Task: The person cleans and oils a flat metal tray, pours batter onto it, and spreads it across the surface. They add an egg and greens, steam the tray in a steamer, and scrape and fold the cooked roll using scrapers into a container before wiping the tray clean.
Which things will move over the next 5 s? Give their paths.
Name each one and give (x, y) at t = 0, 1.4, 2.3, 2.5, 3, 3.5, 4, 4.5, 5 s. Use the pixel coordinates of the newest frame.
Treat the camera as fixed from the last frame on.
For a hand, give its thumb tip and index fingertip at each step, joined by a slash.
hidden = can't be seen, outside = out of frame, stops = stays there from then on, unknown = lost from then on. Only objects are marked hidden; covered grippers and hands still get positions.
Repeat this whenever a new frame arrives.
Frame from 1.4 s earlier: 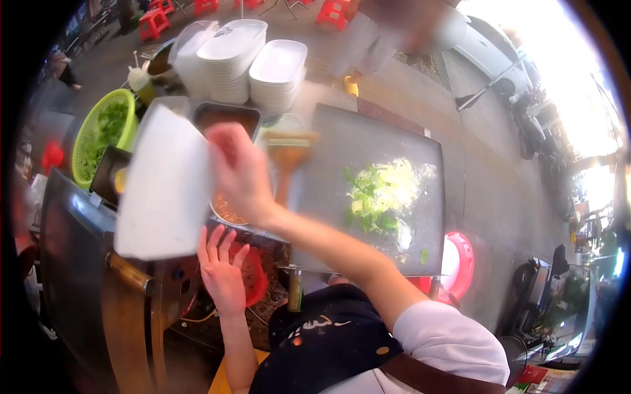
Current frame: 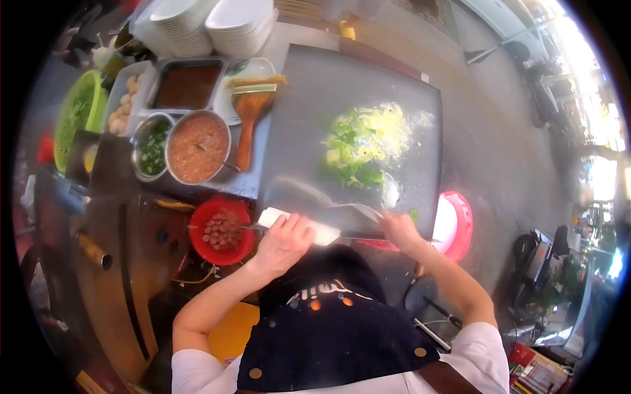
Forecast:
white plastic scraper: (299, 227) (324, 52) (340, 122) (339, 139) (297, 170) (382, 207) (388, 185) (333, 194) (360, 169)
white plastic scraper: (363, 211) (418, 79) (430, 169) (404, 139) (317, 109) (422, 113) (413, 115) (371, 126) (375, 121)
rice noodle roll with egg and greens: (369, 145) (366, 117) (376, 139) (366, 144) (352, 150) (386, 149) (380, 142) (355, 135) (365, 146)
left hand: (300, 241)/(311, 230) (325, 55)/(334, 53) (336, 131)/(337, 125) (341, 134)/(333, 143) (284, 168)/(287, 166) (377, 205)/(375, 202) (384, 184)/(378, 179) (321, 192)/(324, 193) (351, 169)/(349, 167)
right hand: (382, 224)/(383, 220) (425, 84)/(415, 76) (440, 179)/(437, 166) (411, 139)/(416, 127) (319, 101)/(317, 95) (429, 111)/(428, 106) (425, 116)/(426, 113) (379, 137)/(380, 129) (376, 114)/(370, 110)

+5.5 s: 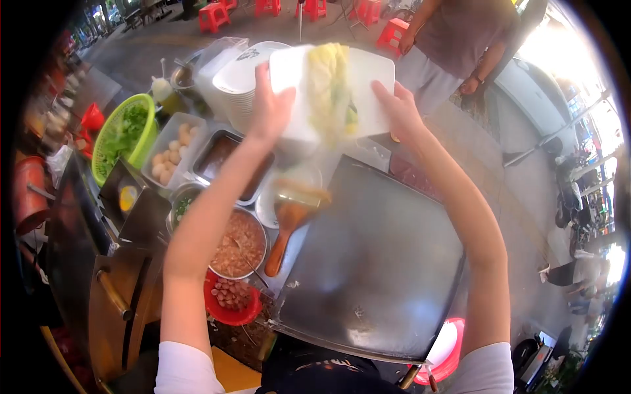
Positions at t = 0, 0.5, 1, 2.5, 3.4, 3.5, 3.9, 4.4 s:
white plastic scraper: (299, 87) (286, 83) (259, 46) (345, 260) (333, 251) (337, 236) (314, 213) (323, 284)
white plastic scraper: (363, 94) (339, 81) (306, 89) (473, 252) (373, 196) (387, 183) (347, 267) (389, 297)
rice noodle roll with egg and greens: (331, 91) (301, 100) stops
left hand: (294, 88)/(279, 63) (278, 70)/(282, 55) (252, 52)/(244, 36) (330, 269)/(315, 246) (319, 249)/(323, 241) (321, 236)/(324, 228) (297, 217)/(297, 208) (304, 290)/(304, 276)
right hand: (373, 84)/(369, 82) (346, 75)/(350, 75) (318, 80)/(329, 78) (480, 245)/(485, 242) (375, 188)/(374, 177) (391, 177)/(392, 169) (341, 255)/(340, 238) (392, 281)/(393, 273)

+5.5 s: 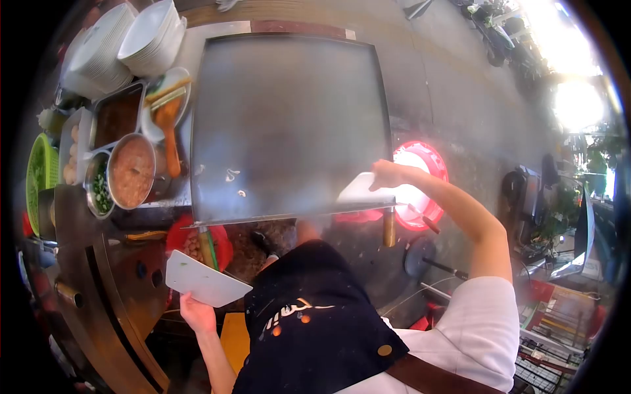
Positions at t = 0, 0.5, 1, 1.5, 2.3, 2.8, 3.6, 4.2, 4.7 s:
white plastic scraper: (204, 279) (211, 261) (189, 284) (171, 313) (129, 313) (33, 215) hidden hidden hidden
white plastic scraper: (365, 190) (361, 167) (236, 148) (172, 236) (121, 291) hidden hidden hidden hidden
left hand: (188, 293)/(186, 277) (192, 272)/(193, 256) (175, 300)/(171, 284) (171, 329)/(166, 319) (148, 301)/(144, 287) (42, 200)/(41, 205) (187, 259)/(190, 246) (212, 244)/(194, 236) (224, 250)/(195, 245)
right hand: (374, 187)/(377, 180) (363, 166)/(365, 166) (235, 140)/(245, 128) (188, 237)/(178, 225) (161, 308)/(140, 290) (231, 237)/(221, 232) (251, 266)/(237, 249) (385, 245)/(397, 229) (434, 230)/(431, 225)

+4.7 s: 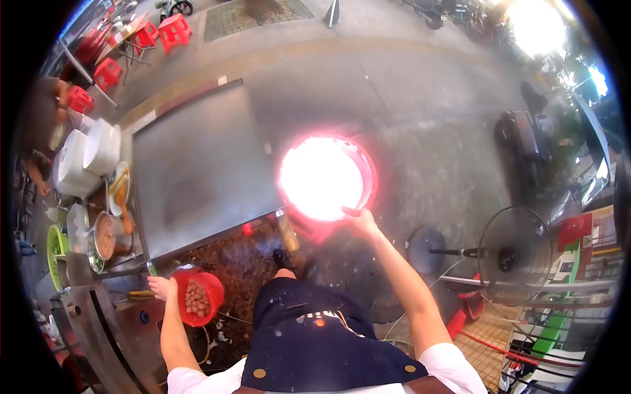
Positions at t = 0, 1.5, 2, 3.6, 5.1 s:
batter ladle: (350, 211) (362, 192) (329, 206) (347, 207) (352, 210)
left hand: (168, 280)/(147, 277) (164, 276)/(162, 275) (164, 278)/(163, 276) (361, 162)/(344, 149) (341, 35)/(343, 37)
right hand: (343, 216)/(347, 213) (366, 202)/(368, 198) (320, 212)/(321, 211) (361, 213)/(368, 218) (357, 34)/(354, 34)

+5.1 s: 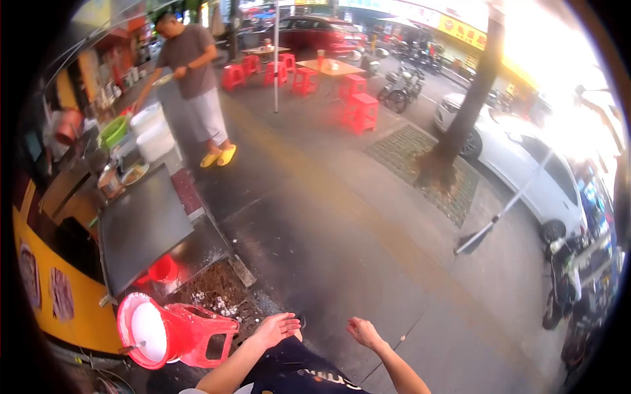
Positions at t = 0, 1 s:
left hand: (285, 313)/(293, 315) (273, 140)/(275, 142)
right hand: (347, 327)/(350, 321) (358, 180)/(358, 183)

